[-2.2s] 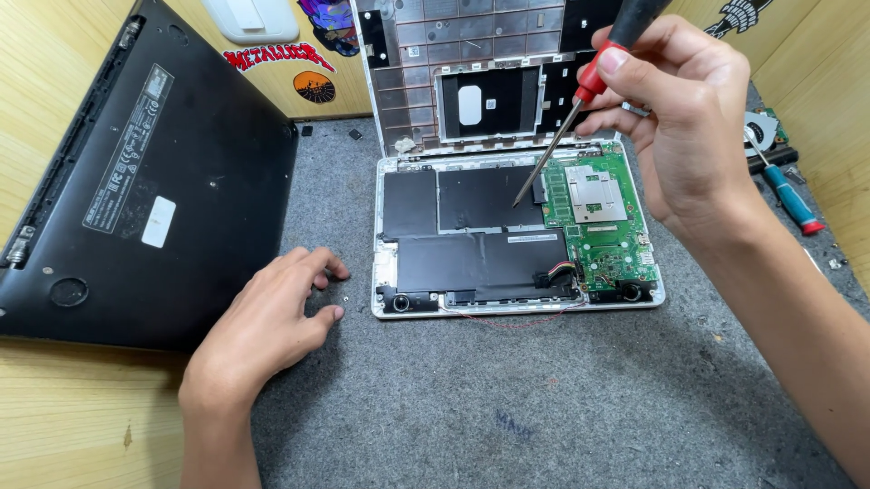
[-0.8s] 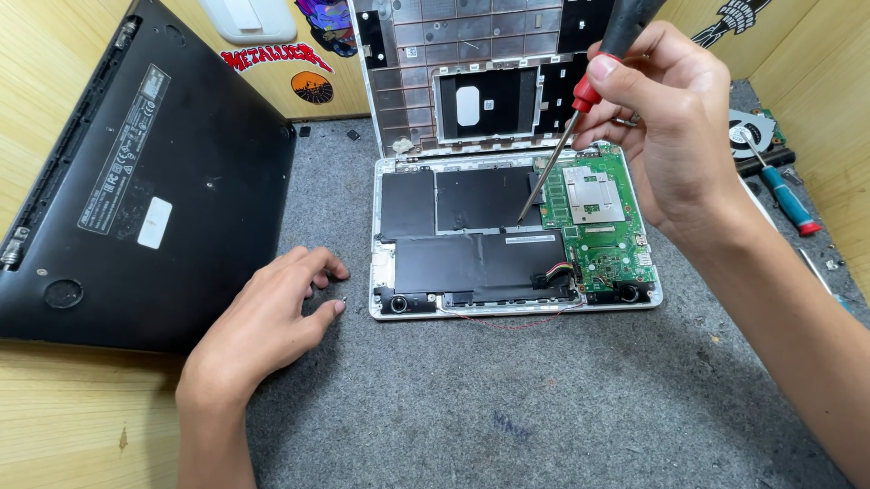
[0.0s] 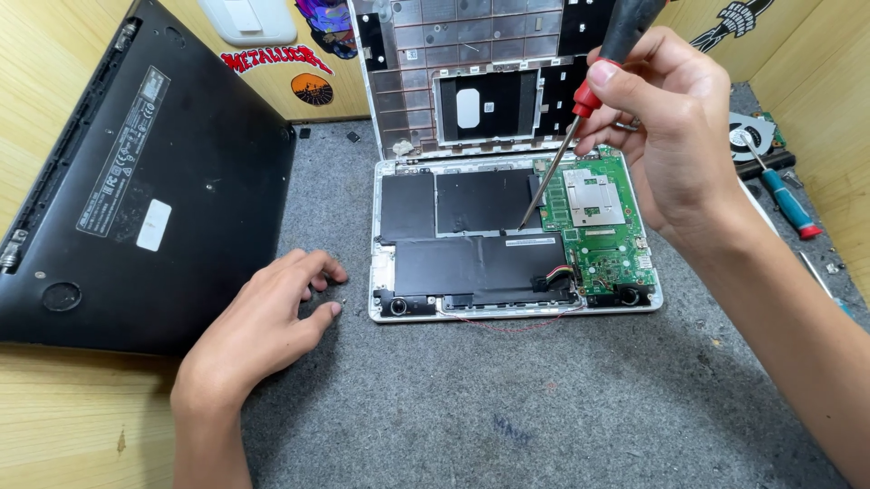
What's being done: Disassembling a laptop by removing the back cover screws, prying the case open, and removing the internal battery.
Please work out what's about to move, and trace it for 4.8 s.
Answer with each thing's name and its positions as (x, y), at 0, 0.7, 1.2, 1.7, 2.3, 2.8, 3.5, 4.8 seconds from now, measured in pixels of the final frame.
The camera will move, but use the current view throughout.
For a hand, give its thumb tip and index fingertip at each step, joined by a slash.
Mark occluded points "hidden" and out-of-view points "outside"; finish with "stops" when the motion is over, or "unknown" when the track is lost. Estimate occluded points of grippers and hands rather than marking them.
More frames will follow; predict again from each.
red and black screwdriver: (589, 96) (584, 101) (580, 117) (573, 100) (557, 117) (588, 148) (605, 178) (570, 196)
white laptop with exposed battery and motherboard: (513, 236) (513, 236) (513, 236) (513, 236) (518, 246) (527, 273) stops
left hand: (335, 310)/(343, 293) (342, 285)/(342, 291) (347, 276)/(344, 282) (434, 239)/(426, 225) (472, 237)/(474, 190) (480, 264)/(482, 235) (514, 255)/(549, 245) (543, 252)/(530, 255)
right hand: (593, 70)/(600, 68) (589, 76)/(596, 74) (587, 117)/(575, 97) (545, 117)/(569, 102) (528, 131)/(552, 114) (566, 153)/(580, 133) (582, 185)/(598, 160) (543, 224)/(532, 182)

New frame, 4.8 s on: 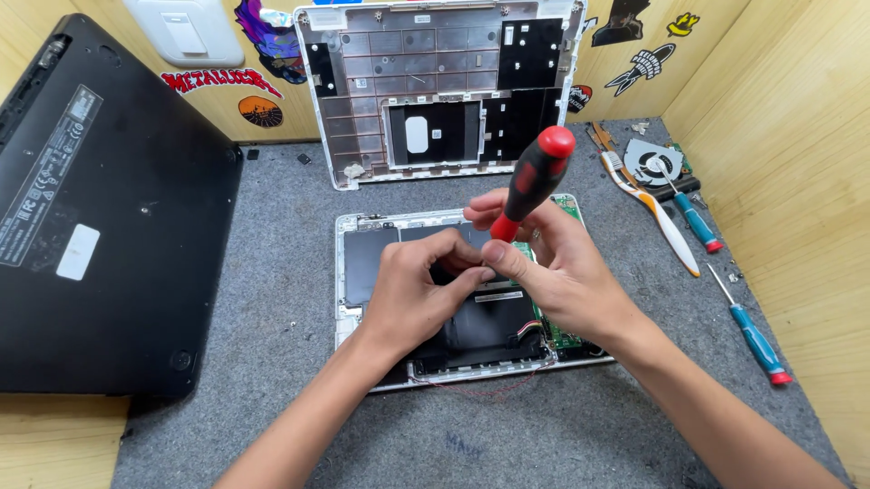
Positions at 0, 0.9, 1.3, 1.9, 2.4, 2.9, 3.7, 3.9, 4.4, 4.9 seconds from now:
red and black screwdriver: (510, 220) (505, 225) (510, 216) (555, 206) (597, 178) (596, 177) (590, 180) stops
left hand: (489, 272)/(477, 275) (492, 271)/(469, 279) (503, 271)/(472, 275) (462, 252)/(474, 246) (469, 263)/(472, 266) (252, 306)/(243, 310) (253, 313)/(244, 308) (262, 312)/(250, 308) (244, 316)/(245, 306) (255, 308)/(250, 297)
right hand: (486, 246)/(475, 207) (480, 252)/(475, 220) (488, 239)/(482, 205) (516, 222)/(521, 181) (561, 182)/(566, 151) (563, 176)/(569, 154) (559, 180)/(563, 159) stops

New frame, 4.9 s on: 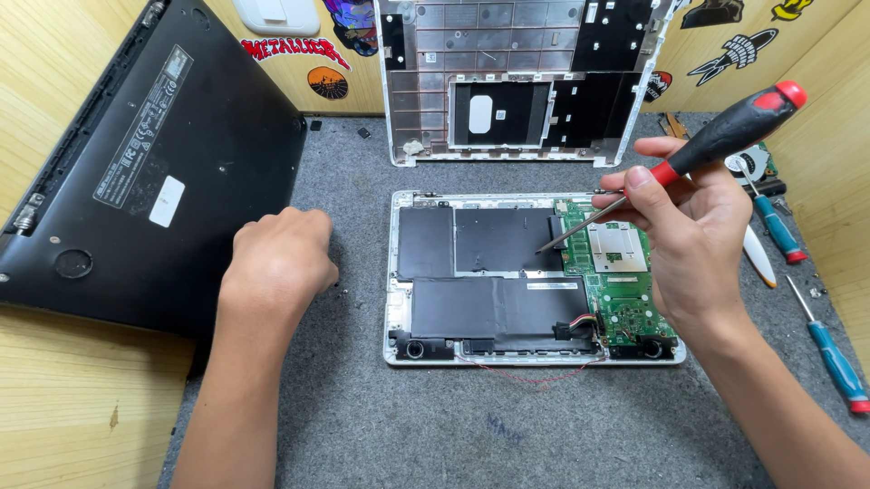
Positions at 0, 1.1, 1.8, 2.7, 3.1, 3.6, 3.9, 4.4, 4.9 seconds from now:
red and black screwdriver: (667, 171) (665, 172) (657, 176) (466, 196) (453, 217) (441, 236) (438, 241) (405, 282) (406, 283)
white laptop with exposed battery and motherboard: (531, 277) (531, 277) (539, 282) (576, 309) stops
left hand: (311, 272)/(307, 261) (316, 290)/(310, 264) (414, 214)/(413, 193) (440, 274)/(462, 262) (443, 285)/(460, 284) (439, 295)/(441, 303) (432, 297)/(416, 309) (427, 306)/(439, 301) (429, 304)/(424, 307)
right hand: (633, 169)/(637, 150) (630, 171)/(635, 151) (633, 169)/(630, 159) (437, 220)/(449, 152) (428, 240)/(432, 165) (419, 262)/(413, 187) (414, 268)/(405, 196) (407, 304)/(364, 240) (389, 330)/(413, 291)

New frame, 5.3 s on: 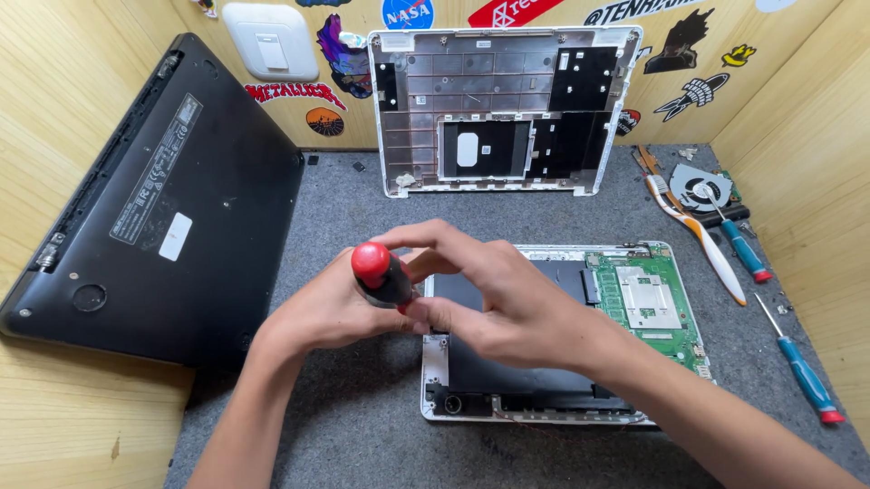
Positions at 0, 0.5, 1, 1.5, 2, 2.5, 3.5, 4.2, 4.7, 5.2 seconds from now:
red and black screwdriver: (394, 291) (403, 277) (447, 249) (531, 154) (529, 155) (521, 168) (525, 165) (526, 165) (523, 169) (504, 210)
left hand: (424, 326)/(428, 297) (436, 319)/(454, 234) (441, 311)/(445, 304) (426, 276)/(440, 267) (383, 277)/(337, 297) (326, 304)/(303, 299) (336, 299)/(302, 308) (329, 298)/(295, 300) (328, 301)/(292, 314) (328, 306)/(309, 321)
right hand: (405, 311)/(374, 246) (409, 301)/(396, 233) (425, 275)/(417, 238) (510, 160)/(517, 132) (507, 162)/(515, 138) (500, 173)/(505, 153) (502, 169)/(507, 151) (503, 170)/(510, 151) (502, 174)/(508, 156) (493, 193)/(495, 188)

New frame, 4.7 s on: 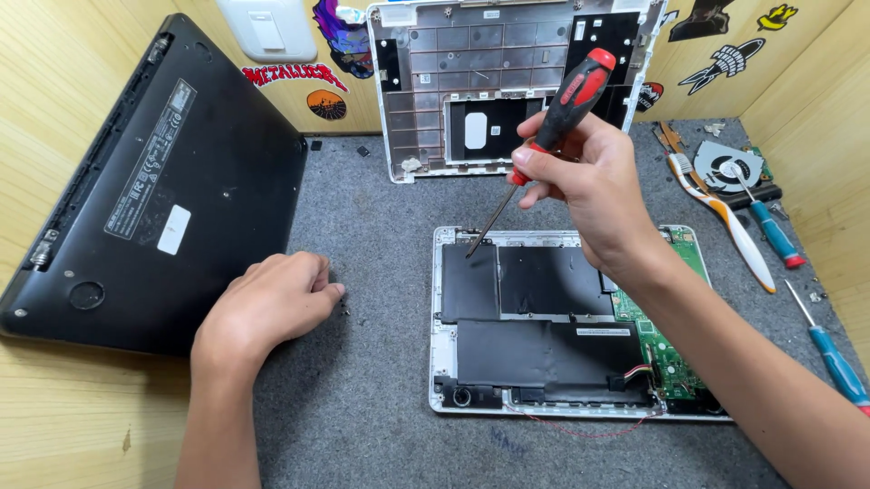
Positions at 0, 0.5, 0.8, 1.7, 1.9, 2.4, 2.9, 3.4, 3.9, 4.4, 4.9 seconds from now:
red and black screwdriver: (537, 149) (517, 194) (515, 202) (513, 205) (512, 203) (559, 171) (579, 166) (580, 174) (512, 166) (529, 161) (515, 161)
left hand: (337, 290)/(301, 305) (337, 296)/(318, 311) (333, 282)/(320, 298) (334, 295)/(329, 298) (333, 295)/(330, 296) (332, 280)/(331, 276) (462, 261)/(468, 240) (461, 259)/(470, 241) (488, 222)/(501, 188) (517, 209)/(509, 214) (509, 229)/(500, 224)
right hand: (514, 155)/(521, 136) (505, 176)/(507, 171) (500, 185)/(504, 181) (496, 191)/(500, 185) (495, 187)/(500, 183) (557, 153)/(562, 149) (575, 154)/(579, 137) (565, 164)/(575, 148) (488, 175)/(483, 137) (496, 177)/(496, 153) (487, 182)/(493, 155)

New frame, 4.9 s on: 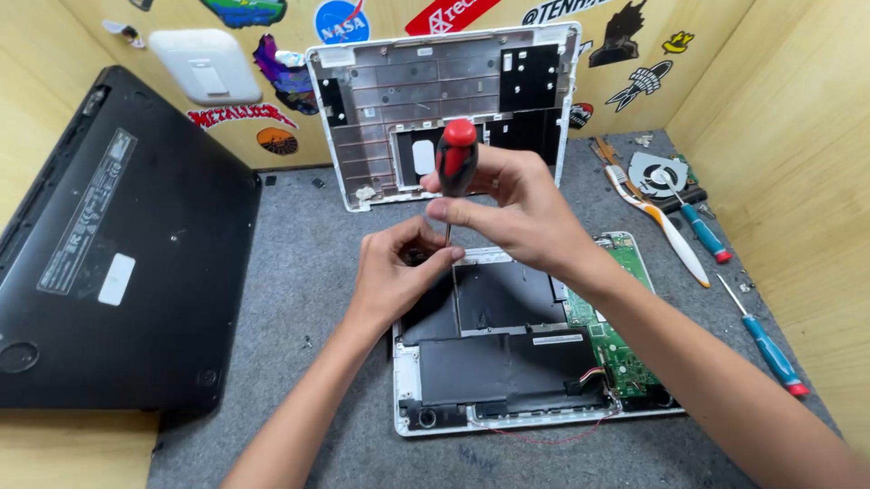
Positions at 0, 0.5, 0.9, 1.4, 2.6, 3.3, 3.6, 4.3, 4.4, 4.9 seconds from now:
red and black screwdriver: (451, 190) (438, 188) (452, 188) (458, 184) (652, 185) (654, 186) (652, 189) stops
left hand: (459, 252)/(450, 248) (452, 250)/(460, 240) (451, 246)/(456, 239) (456, 245)/(451, 240) (230, 324)/(243, 325) (250, 347)/(277, 356) (254, 356)/(277, 357) (283, 344)/(282, 354) (271, 345)/(280, 356) (303, 342)/(294, 316)
right hand: (427, 212)/(431, 186) (425, 206)/(434, 177) (421, 207)/(420, 175) (434, 204)/(432, 174) (619, 188)/(626, 172) (619, 191)/(627, 176) (618, 194)/(623, 179) stops

